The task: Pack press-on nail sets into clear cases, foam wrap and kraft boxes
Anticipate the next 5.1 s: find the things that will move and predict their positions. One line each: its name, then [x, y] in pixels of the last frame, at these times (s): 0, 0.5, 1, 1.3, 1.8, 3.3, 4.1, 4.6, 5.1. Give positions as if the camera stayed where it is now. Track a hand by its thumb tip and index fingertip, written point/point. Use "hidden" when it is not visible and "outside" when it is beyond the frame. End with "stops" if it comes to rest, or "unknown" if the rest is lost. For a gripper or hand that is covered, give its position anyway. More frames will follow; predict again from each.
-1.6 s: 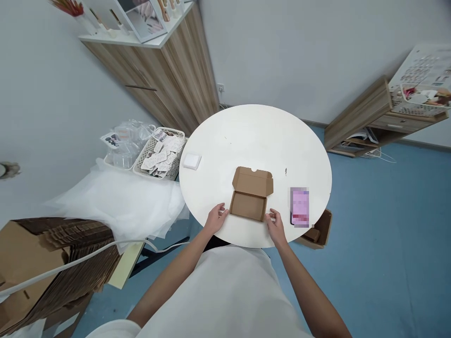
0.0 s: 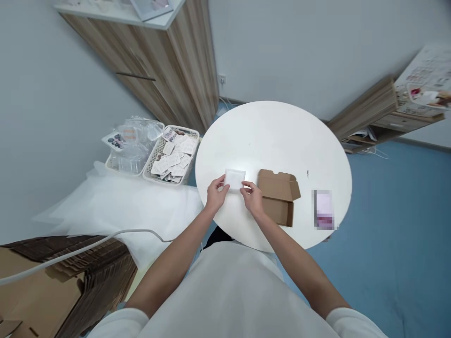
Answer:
kraft cardboard mailer box: [278, 197] [278, 197] [278, 197] [278, 197] [278, 197] [261, 203] [259, 214] [260, 213] [260, 210]
white foam-wrapped packet: [235, 179] [268, 201] [265, 203] [263, 203] [257, 199] stops
left hand: [229, 186]/[225, 176] [271, 212]/[268, 199] [270, 217]/[271, 208] [270, 220]/[270, 207] [262, 203]/[257, 194] [246, 205]/[247, 192] [245, 200]/[242, 206] [241, 195]/[243, 204] [243, 194]/[246, 194]
right hand: [244, 189]/[243, 184] [286, 218]/[285, 213] [284, 220]/[282, 214] [282, 219]/[279, 213] [300, 213]/[298, 207] [282, 217]/[281, 200] [288, 218]/[281, 215] [294, 213]/[288, 206] [291, 206]/[282, 199]

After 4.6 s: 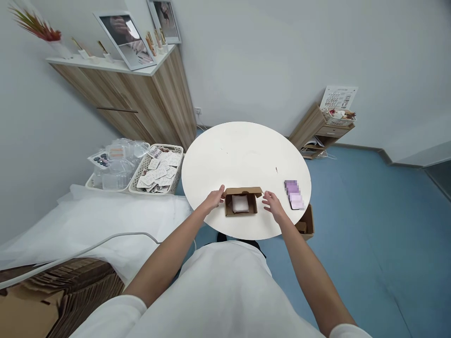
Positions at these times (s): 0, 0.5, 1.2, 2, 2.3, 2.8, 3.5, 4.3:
left hand: [224, 186]/[227, 197] [225, 184]/[229, 189] [228, 213]/[224, 199] [234, 210]/[230, 192] [229, 201]/[230, 193] [229, 193]/[230, 194] [230, 190]/[233, 185] [230, 193]/[231, 190]
right hand: [267, 193]/[263, 192] [263, 187]/[257, 186] [256, 218]/[260, 205] [255, 218]/[259, 202] [262, 206]/[261, 196] [262, 196]/[258, 194] stops

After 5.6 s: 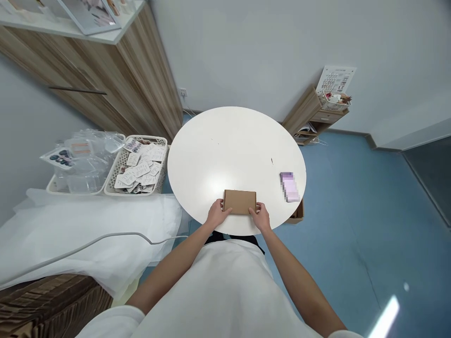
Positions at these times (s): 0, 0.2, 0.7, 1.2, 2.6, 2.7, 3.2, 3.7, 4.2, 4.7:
kraft cardboard mailer box: [240, 202] [241, 202] [240, 202] [291, 199] [330, 204] hidden hidden hidden hidden hidden
left hand: [230, 209]/[223, 200] [231, 209]/[225, 201] [227, 206]/[223, 198] [279, 204]/[274, 191] [321, 204]/[320, 195] [302, 202]/[301, 193] [207, 210]/[205, 202] [168, 203]/[163, 199] [139, 176]/[133, 175] [137, 174]/[134, 172]
right hand: [251, 208]/[256, 204] [251, 209]/[255, 204] [253, 206]/[255, 200] [303, 213]/[303, 204] [334, 217]/[329, 211] [318, 213]/[315, 206] [231, 215]/[226, 207] [188, 201]/[183, 195] [149, 180]/[150, 174] [146, 176]/[149, 171]

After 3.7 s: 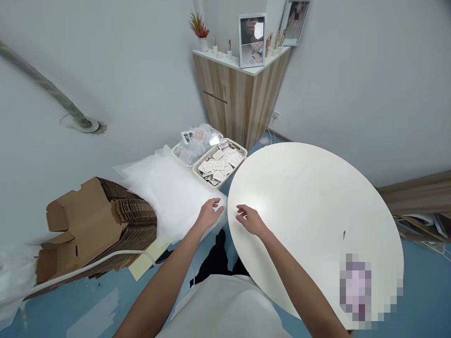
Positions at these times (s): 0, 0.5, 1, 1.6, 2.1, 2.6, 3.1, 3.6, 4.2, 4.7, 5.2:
card of red-brown press-on nails: hidden hidden [220, 168] [232, 188] [278, 245] [296, 264] [298, 264] [292, 256] [258, 227] [244, 204] [242, 196]
left hand: [224, 206]/[222, 199] [217, 171]/[213, 167] [216, 168]/[214, 164] [225, 189]/[226, 183] [271, 243]/[272, 236] [292, 267]/[291, 268] [295, 268]/[293, 267] [288, 259]/[286, 250] [252, 234]/[256, 218] [238, 209]/[241, 197] [236, 200]/[240, 189]
right hand: [239, 215]/[237, 207] [221, 178]/[223, 173] [220, 173]/[223, 169] [238, 193]/[237, 187] [291, 255]/[284, 249] [319, 269]/[309, 259] [317, 273]/[309, 262] [306, 270]/[306, 250] [260, 239]/[268, 224] [245, 213]/[252, 200] [243, 203]/[249, 193]

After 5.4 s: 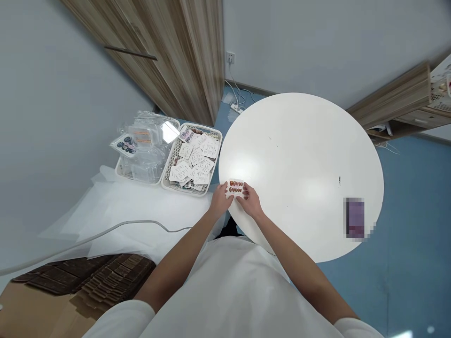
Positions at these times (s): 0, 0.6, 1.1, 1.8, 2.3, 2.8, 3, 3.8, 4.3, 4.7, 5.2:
clear plastic hinged case: hidden hidden hidden hidden hidden hidden hidden [144, 172] [147, 175] [175, 194] [275, 246]
left hand: [232, 196]/[229, 183] [231, 193]/[229, 178] [233, 197]/[227, 179] [237, 218]/[234, 205] [240, 260]/[232, 243] [207, 269]/[200, 253] [182, 245]/[177, 232] [150, 185]/[138, 175] [153, 188]/[143, 180] [168, 203]/[164, 197] [265, 246]/[252, 225]
right hand: [238, 198]/[244, 183] [235, 196]/[242, 180] [234, 199]/[242, 181] [254, 221]/[253, 204] [253, 248]/[248, 239] [221, 248]/[218, 238] [196, 233]/[195, 224] [150, 183]/[151, 164] [148, 186]/[153, 164] [181, 196]/[186, 183] [299, 243]/[286, 232]

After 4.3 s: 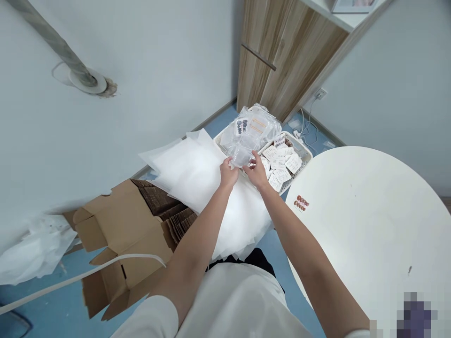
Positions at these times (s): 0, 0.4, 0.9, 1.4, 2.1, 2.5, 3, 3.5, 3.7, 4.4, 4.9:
clear plastic hinged case: [242, 157] [267, 187] [354, 298] outside outside outside outside outside outside outside outside
left hand: [237, 169]/[232, 159] [259, 191]/[254, 184] [346, 292]/[329, 260] outside/[391, 318] outside outside outside outside outside outside outside
right hand: [243, 167]/[252, 152] [278, 194]/[279, 184] [395, 315]/[369, 292] outside outside outside outside outside outside outside outside

